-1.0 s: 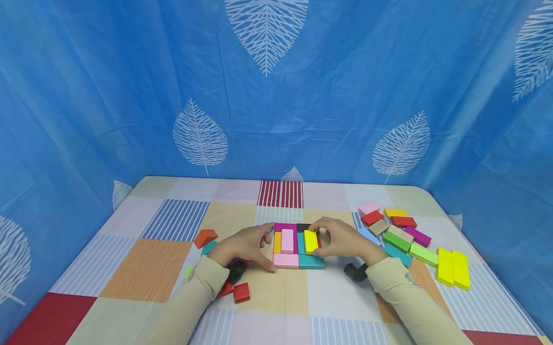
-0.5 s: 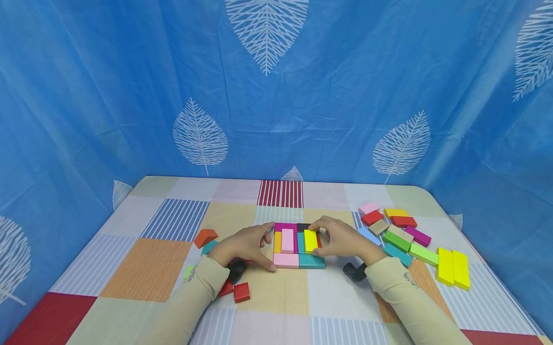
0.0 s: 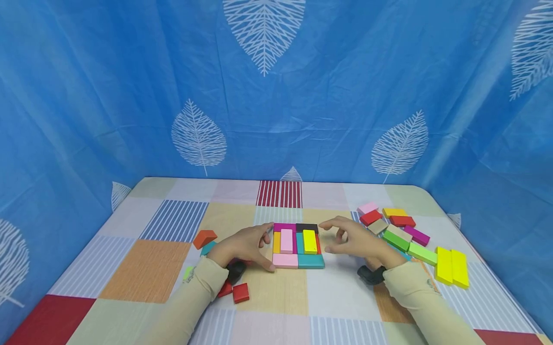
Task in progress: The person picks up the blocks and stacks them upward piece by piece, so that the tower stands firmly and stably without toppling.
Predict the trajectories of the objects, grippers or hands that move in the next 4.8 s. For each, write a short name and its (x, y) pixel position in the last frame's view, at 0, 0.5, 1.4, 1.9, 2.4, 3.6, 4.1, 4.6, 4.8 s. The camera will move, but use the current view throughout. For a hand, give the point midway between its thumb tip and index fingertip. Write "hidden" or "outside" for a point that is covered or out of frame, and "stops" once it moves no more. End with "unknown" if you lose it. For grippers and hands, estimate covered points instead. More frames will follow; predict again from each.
long yellow block: (460, 269) (460, 269) (460, 269) (468, 279) (464, 270) (323, 226) (302, 229) stops
right hand: (325, 240) (368, 236) (463, 256) (476, 280) (469, 269) (338, 231) (316, 232) (311, 233) (311, 233)

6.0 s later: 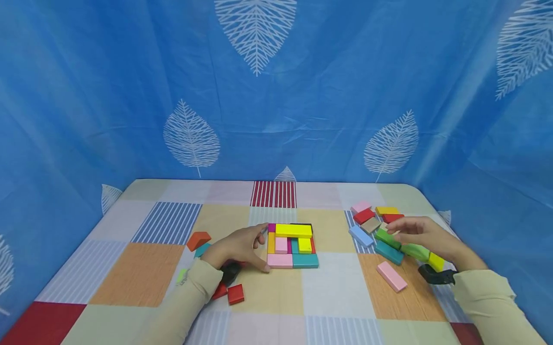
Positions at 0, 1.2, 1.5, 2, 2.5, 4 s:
long yellow block: (436, 262) (444, 264) (438, 252) (396, 242) (344, 239) (293, 240)
right hand: (393, 234) (460, 264) (453, 254) (413, 245) (359, 243) (312, 239)

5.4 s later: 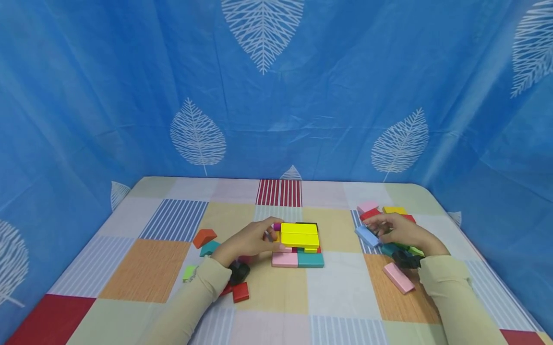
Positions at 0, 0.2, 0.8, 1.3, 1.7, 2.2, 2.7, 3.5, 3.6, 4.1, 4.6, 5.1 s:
light blue block: (367, 236) (367, 236) (355, 230) (325, 227) (306, 228) (293, 231) stops
pink block: (398, 278) (398, 278) (398, 278) (398, 278) (398, 278) (398, 278) (398, 278) (398, 278) (398, 278) (398, 277) (367, 257) (330, 238)
right hand: (374, 234) (372, 237) (359, 233) (330, 229) (309, 230) (297, 231) (313, 227) (391, 263) (398, 267) (403, 279) (373, 259) (334, 240)

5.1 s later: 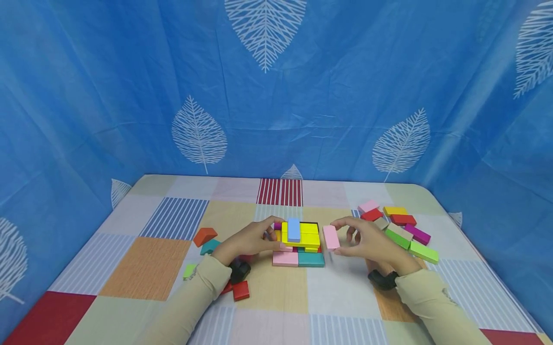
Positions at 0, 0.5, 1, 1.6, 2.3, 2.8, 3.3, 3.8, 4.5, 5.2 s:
pink block: (331, 238) (312, 231) (306, 229) (307, 229) stops
plain wooden block: (380, 223) (380, 223) (380, 223) (380, 223) (378, 225) (370, 231) (358, 236) (335, 217) (305, 220) (300, 220)
right hand: (335, 240) (315, 233) (309, 233) (311, 231) (383, 212) (379, 227) (369, 237) (345, 219) (316, 222) (311, 223)

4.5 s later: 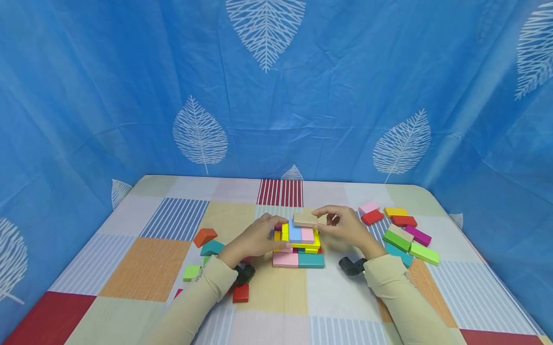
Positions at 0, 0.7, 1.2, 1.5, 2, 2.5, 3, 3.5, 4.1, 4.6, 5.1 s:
plain wooden block: (400, 231) (400, 231) (400, 231) (400, 231) (400, 232) (389, 226) (385, 222) (372, 211) (331, 224) (310, 232) (304, 231)
right hand: (316, 222) (311, 223) (354, 218) (398, 221) (416, 236) (402, 231) (394, 235) (380, 217) (338, 228) (318, 237) (317, 234)

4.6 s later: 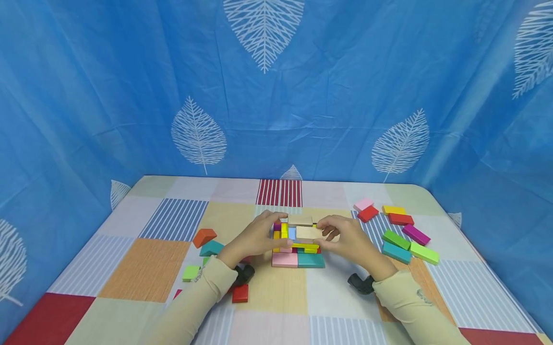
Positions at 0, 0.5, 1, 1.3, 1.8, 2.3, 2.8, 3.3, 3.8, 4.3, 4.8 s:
red block: (368, 214) (368, 214) (368, 214) (368, 214) (368, 214) (368, 214) (368, 213) (362, 217) (356, 217) (337, 206) (316, 208)
right hand: (318, 237) (317, 234) (317, 236) (314, 229) (314, 230) (321, 224) (373, 208) (373, 218) (366, 224) (346, 210) (326, 212)

